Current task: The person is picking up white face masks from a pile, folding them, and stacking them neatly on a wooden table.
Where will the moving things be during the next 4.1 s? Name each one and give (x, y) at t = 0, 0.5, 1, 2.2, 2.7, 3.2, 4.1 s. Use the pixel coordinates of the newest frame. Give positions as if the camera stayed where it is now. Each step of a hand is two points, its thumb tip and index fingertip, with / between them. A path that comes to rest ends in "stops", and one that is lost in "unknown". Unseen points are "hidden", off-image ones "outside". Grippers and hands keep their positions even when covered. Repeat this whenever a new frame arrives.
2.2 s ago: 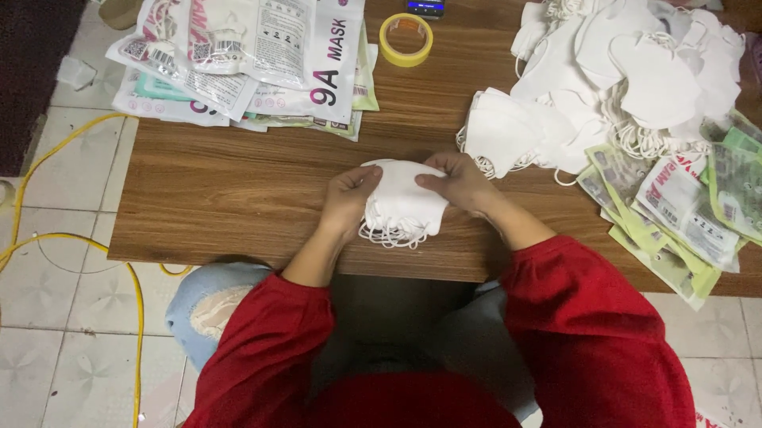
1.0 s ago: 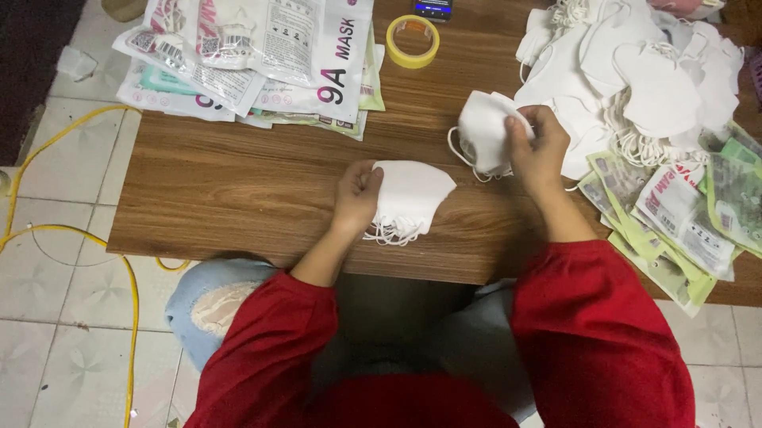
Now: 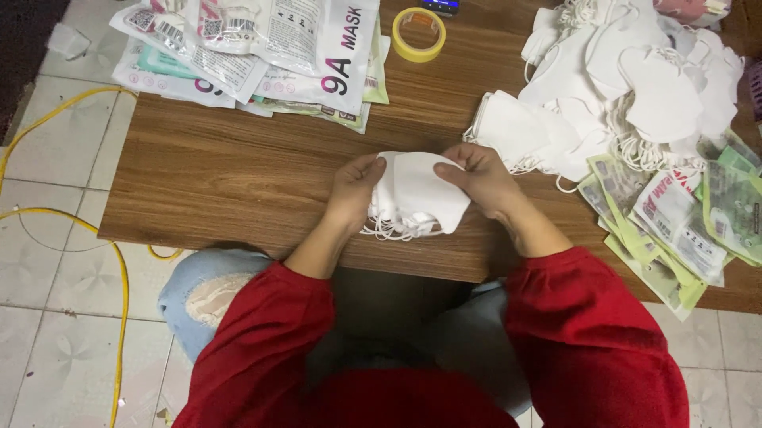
stack of white face masks: (402, 200) (409, 195) (409, 194) (378, 178) (403, 193) (391, 169) (395, 172)
white face mask: hidden hidden hidden (450, 161) (419, 191) hidden hidden
white face mask: hidden hidden hidden hidden hidden (449, 166) (481, 170)
left hand: (380, 162)/(385, 157) (391, 165)/(390, 154) (402, 182)/(394, 135) (372, 167)/(373, 157) (392, 171)/(391, 170) (362, 156)/(364, 154) (374, 159)/(381, 158)
right hand: (437, 168)/(441, 163) (425, 169)/(429, 164) (419, 173)/(424, 163) (480, 149)/(479, 139) (434, 178)/(437, 169) (458, 169)/(466, 139) (486, 175)/(491, 149)

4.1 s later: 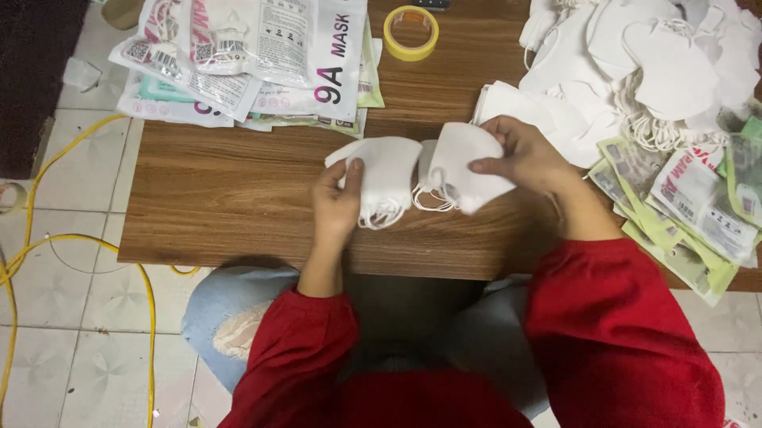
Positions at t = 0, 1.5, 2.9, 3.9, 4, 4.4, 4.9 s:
stack of white face masks: (380, 176) (368, 167) (398, 201) (375, 175) (374, 175) (376, 178) (398, 200)
white face mask: hidden (439, 170) (422, 198) hidden hidden hidden hidden
white face mask: hidden hidden (425, 154) (439, 176) (444, 172) (464, 148) (422, 196)
left hand: (357, 164)/(365, 163) (341, 161)/(349, 155) (382, 179)/(386, 178) (355, 166)/(359, 159) (355, 166)/(358, 158) (357, 166)/(362, 160) (373, 174)/(379, 173)
right hand: (474, 171)/(479, 143) (454, 168)/(458, 137) (436, 172)/(435, 167) (459, 168)/(460, 154) (466, 164)/(468, 149) (489, 135)/(491, 126) (436, 180)/(443, 172)

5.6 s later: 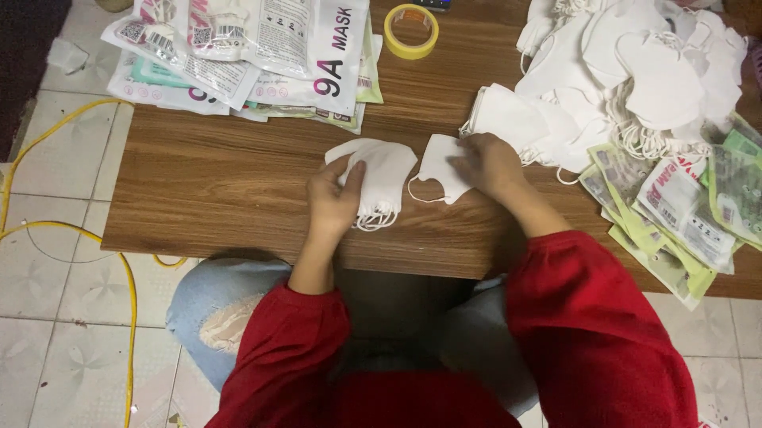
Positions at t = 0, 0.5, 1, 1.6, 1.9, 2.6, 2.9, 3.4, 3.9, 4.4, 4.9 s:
stack of white face masks: (379, 177) (376, 177) (387, 187) (408, 207) (407, 200) (414, 204) (417, 202) (403, 192) (415, 195) (377, 162) (374, 157)
white face mask: (445, 166) (447, 166) (435, 197) (425, 205) hidden hidden hidden hidden hidden hidden hidden
white face mask: hidden hidden (500, 120) (500, 120) (500, 120) (496, 121) (495, 119) (457, 161) (421, 188) hidden hidden
white face mask: hidden hidden hidden hidden hidden hidden hidden hidden hidden (409, 202) (432, 166)
left hand: (359, 164)/(360, 158) (359, 166)/(359, 159) (373, 170)/(375, 166) (402, 187)/(396, 181) (386, 180)/(385, 177) (394, 177)/(387, 170) (401, 183)/(403, 173) (385, 170)/(387, 164) (393, 173)/(395, 171) (336, 154)/(340, 142) (333, 154)/(337, 139)
right hand: (457, 163)/(461, 145) (463, 160)/(464, 143) (451, 185)/(446, 179) (426, 192)/(427, 187) (478, 137)/(482, 130) (497, 145)/(527, 103) (502, 141)/(526, 109) (473, 143)/(478, 137) (433, 171)/(439, 167) (414, 185)/(418, 159) (439, 166)/(448, 141)

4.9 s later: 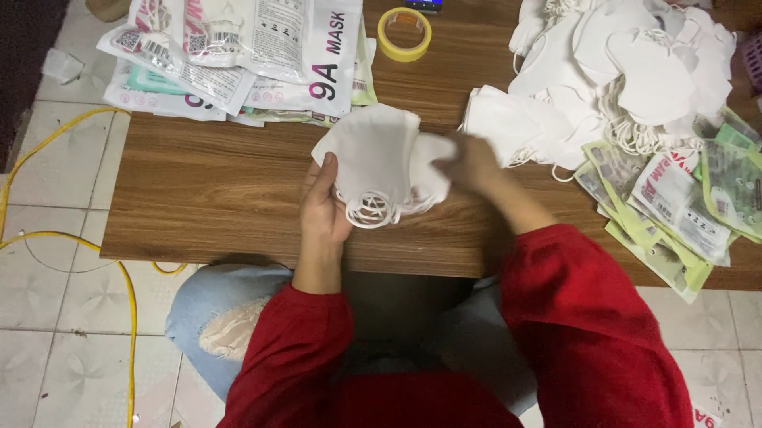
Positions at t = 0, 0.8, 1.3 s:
stack of white face masks: (371, 160) (393, 184) (391, 195)
white face mask: (429, 169) (495, 118) (424, 176)
left hand: (331, 158)/(335, 143) (363, 169)/(365, 163) (371, 174)/(378, 164)
right hand: (436, 169)/(444, 144) (528, 106)/(534, 101) (440, 158)/(439, 154)

